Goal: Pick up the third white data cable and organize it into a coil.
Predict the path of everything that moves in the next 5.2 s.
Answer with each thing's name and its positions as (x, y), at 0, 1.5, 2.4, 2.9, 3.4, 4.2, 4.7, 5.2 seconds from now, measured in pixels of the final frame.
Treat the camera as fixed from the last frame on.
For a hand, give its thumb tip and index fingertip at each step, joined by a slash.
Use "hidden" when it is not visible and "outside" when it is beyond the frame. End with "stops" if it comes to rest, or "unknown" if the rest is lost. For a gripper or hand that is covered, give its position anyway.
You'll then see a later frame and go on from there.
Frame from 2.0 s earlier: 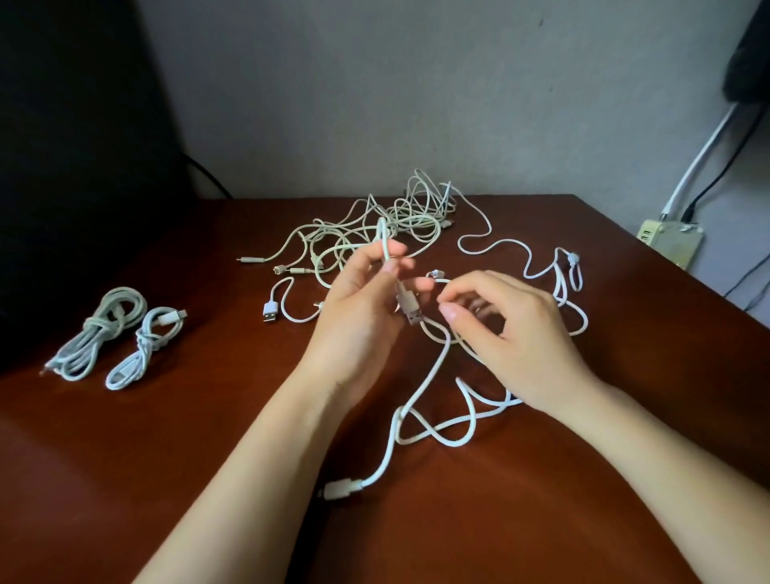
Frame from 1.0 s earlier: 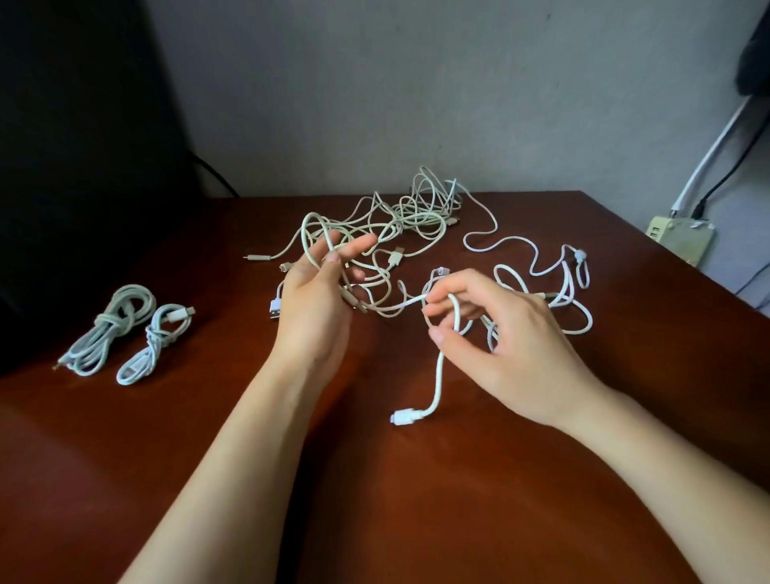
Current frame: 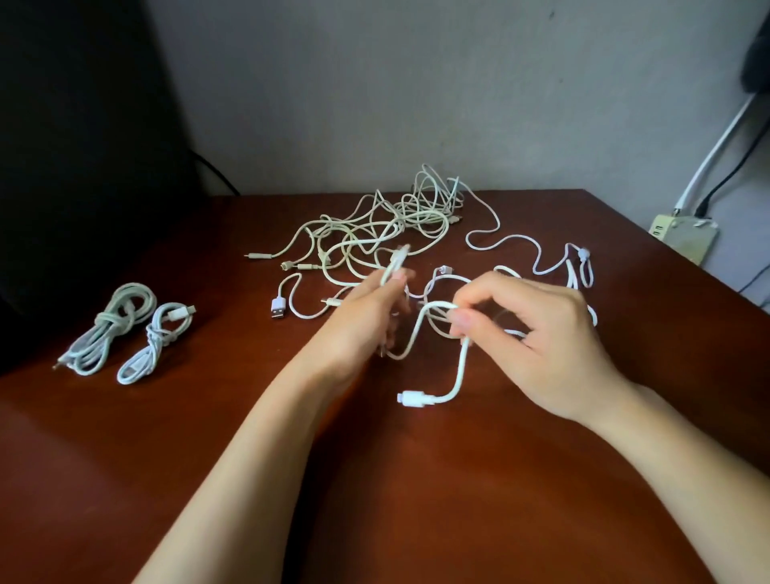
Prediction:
thick white data cable: (423, 313) (414, 273) (408, 267) (410, 260) (451, 246) (423, 232) (417, 240) (424, 262)
left hand: (405, 270)/(420, 279) (354, 237)/(383, 221) (388, 241)/(427, 234) (370, 227)/(408, 220) (433, 253)/(471, 252) (405, 240)/(451, 224) (406, 241)/(452, 234) (416, 240)/(454, 238)
right hand: (455, 302)/(455, 317) (468, 297)/(458, 249) (439, 302)/(442, 285) (440, 307)/(440, 287) (488, 260)/(503, 280) (491, 266)/(484, 276) (521, 248)/(488, 269) (453, 291)/(446, 342)

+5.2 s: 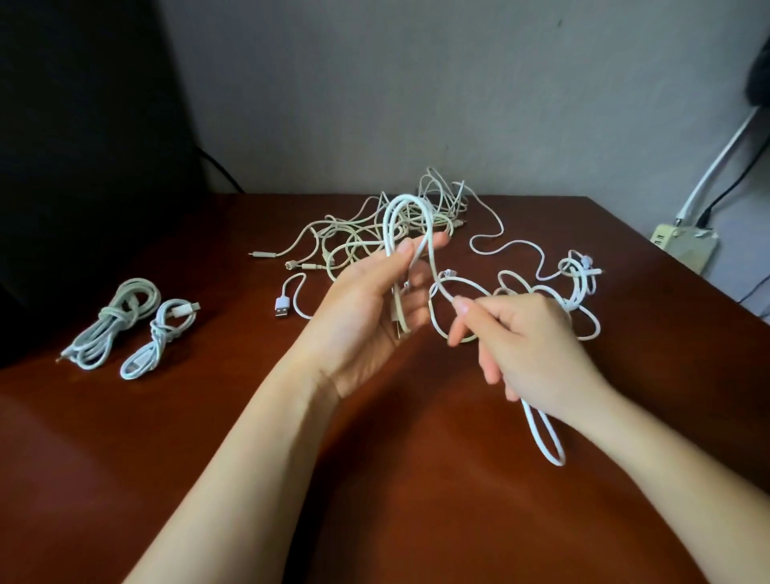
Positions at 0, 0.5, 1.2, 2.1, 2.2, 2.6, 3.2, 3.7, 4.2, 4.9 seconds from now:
thick white data cable: (431, 265) (426, 287) (353, 274) (463, 328) (461, 328) (460, 327) (463, 306) (464, 308) (446, 301) (442, 301)
left hand: (424, 243)/(462, 242) (419, 272)/(456, 280) (336, 247)/(364, 224) (473, 299)/(487, 341) (498, 320)/(491, 345) (456, 375)/(494, 343) (445, 310)/(459, 321) (448, 311)/(477, 322) (440, 284)/(473, 316) (451, 305)/(452, 325)
right hand: (458, 294)/(451, 345) (440, 324)/(449, 386) (421, 364)/(399, 331) (467, 287)/(471, 285) (476, 283)/(472, 272) (476, 298)/(446, 278) (476, 283)/(456, 274) (472, 292)/(466, 277) (471, 280)/(464, 273) (456, 293)/(460, 346)

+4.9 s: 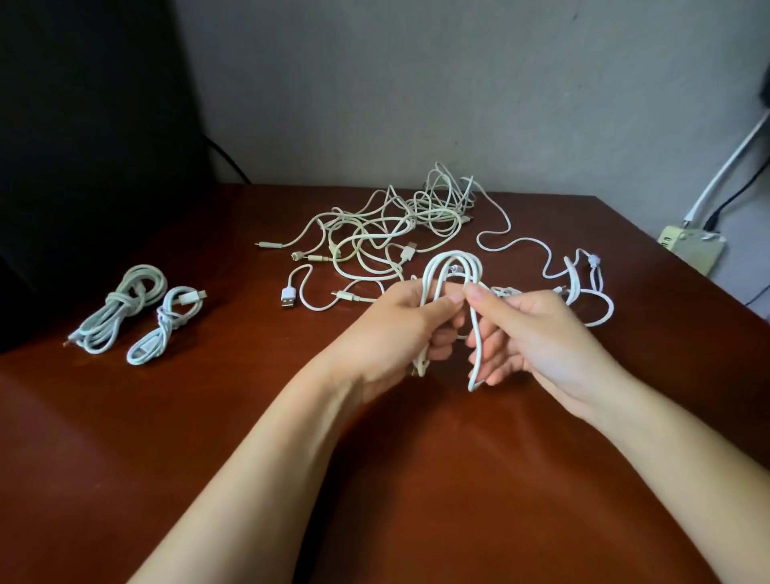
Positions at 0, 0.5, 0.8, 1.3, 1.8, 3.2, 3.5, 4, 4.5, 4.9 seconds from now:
thick white data cable: (451, 295) (445, 301) (400, 270) (364, 257) (353, 255) (340, 249) (339, 249) (362, 253) (345, 260) (427, 293)
left hand: (459, 300)/(461, 320) (456, 291)/(475, 308) (423, 249)/(437, 254) (376, 227)/(380, 227) (369, 225)/(370, 226) (351, 227)/(356, 227) (351, 226)/(357, 227) (374, 229)/(376, 231) (347, 232)/(352, 228) (420, 286)/(418, 284)
right hand: (466, 287)/(467, 340) (475, 287)/(463, 312) (472, 310)/(450, 302) (500, 281)/(489, 277) (477, 299)/(476, 298) (514, 284)/(492, 283) (506, 302)/(485, 287) (526, 269)/(519, 257) (522, 249)/(530, 254) (566, 243)/(561, 247)

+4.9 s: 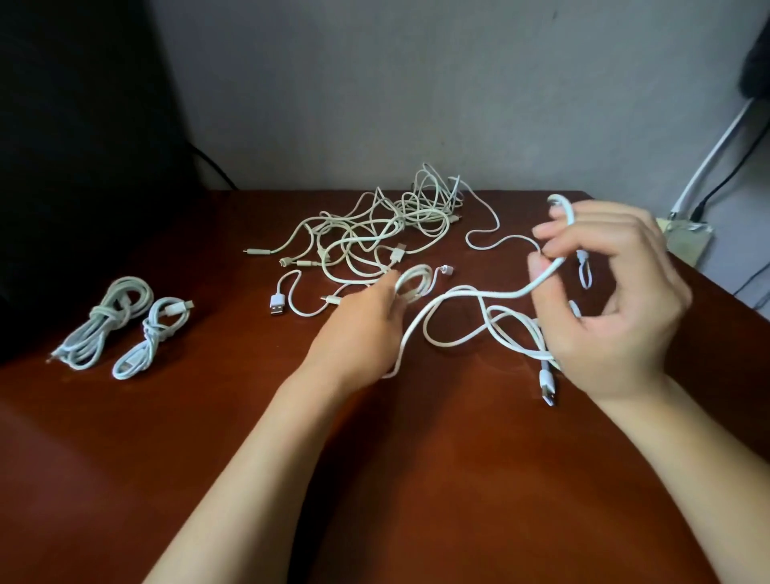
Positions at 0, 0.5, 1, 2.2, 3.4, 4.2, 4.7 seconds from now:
thick white data cable: (415, 295) (415, 309) (398, 295) (470, 353) (382, 266) (464, 315) (473, 312)
left hand: (408, 288)/(407, 285) (427, 300)/(420, 318) (402, 298)/(424, 296) (460, 409)/(506, 386) (363, 236)/(400, 262) (456, 291)/(440, 336) (494, 329)/(469, 302)
right hand: (549, 240)/(544, 244) (514, 299)/(505, 297) (437, 333)/(427, 329) (456, 298)/(488, 307) (445, 329)/(432, 306) (488, 266)/(481, 272) (502, 252)/(490, 254)

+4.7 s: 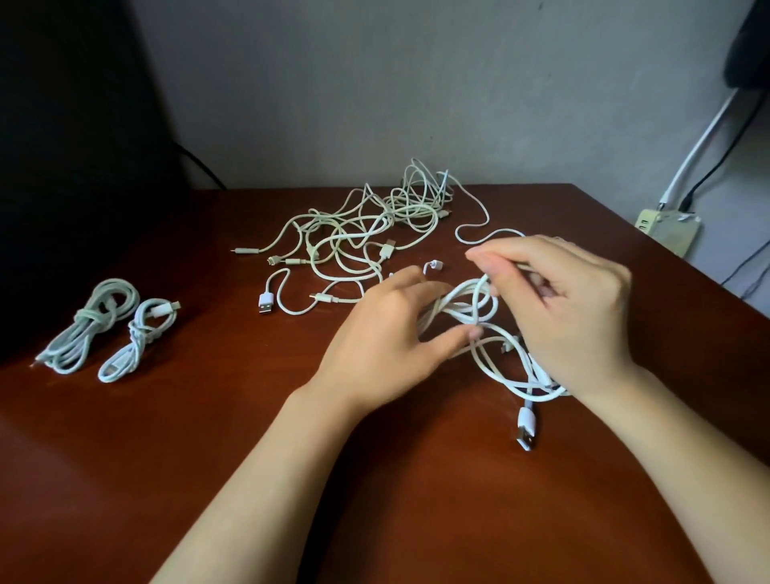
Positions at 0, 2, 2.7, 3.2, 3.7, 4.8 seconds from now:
thick white data cable: (460, 306) (456, 316) (414, 241) (343, 244) (371, 254) (477, 337)
left hand: (481, 323)/(457, 297) (462, 288)/(437, 326) (419, 251)/(426, 281) (312, 227)/(330, 244) (358, 249)/(383, 257) (485, 354)/(482, 369)
right hand: (486, 245)/(475, 248) (500, 245)/(483, 242) (484, 255)/(484, 269) (431, 313)/(438, 325) (408, 348)/(393, 344) (487, 245)/(476, 244)

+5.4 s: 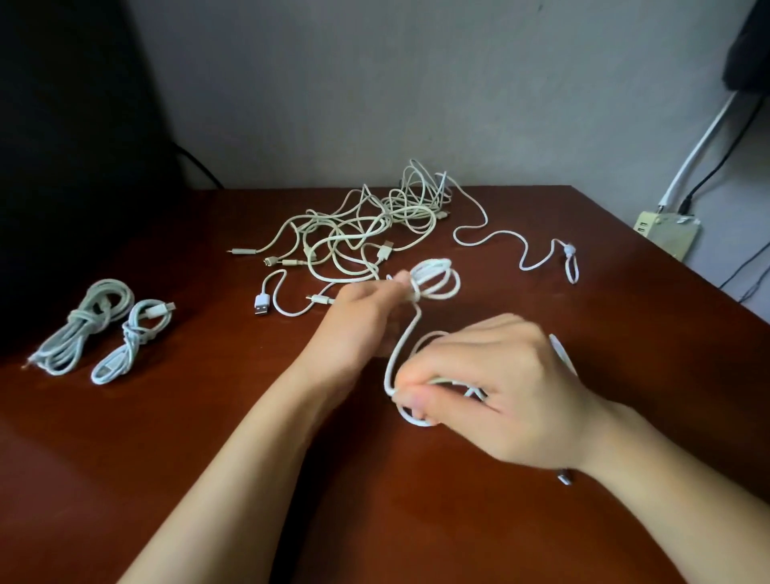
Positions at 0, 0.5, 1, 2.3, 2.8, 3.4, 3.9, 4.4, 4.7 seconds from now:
thick white data cable: (419, 289) (402, 284) (464, 348) (357, 249) (363, 258) (423, 297) (482, 324) (392, 259) (369, 261)
left hand: (413, 274)/(412, 316) (388, 254)/(390, 289) (452, 323)/(459, 336) (335, 242)/(346, 259) (334, 241)/(352, 281) (418, 272)/(404, 300) (473, 292)/(452, 345) (365, 256)/(382, 284) (353, 246)/(390, 252)
right hand: (394, 367)/(397, 384) (400, 363)/(408, 381) (475, 263)/(444, 287) (433, 302)/(422, 318) (420, 324)/(435, 352) (440, 296)/(432, 320) (489, 230)/(483, 266) (442, 287)/(428, 294) (448, 294)/(440, 317)

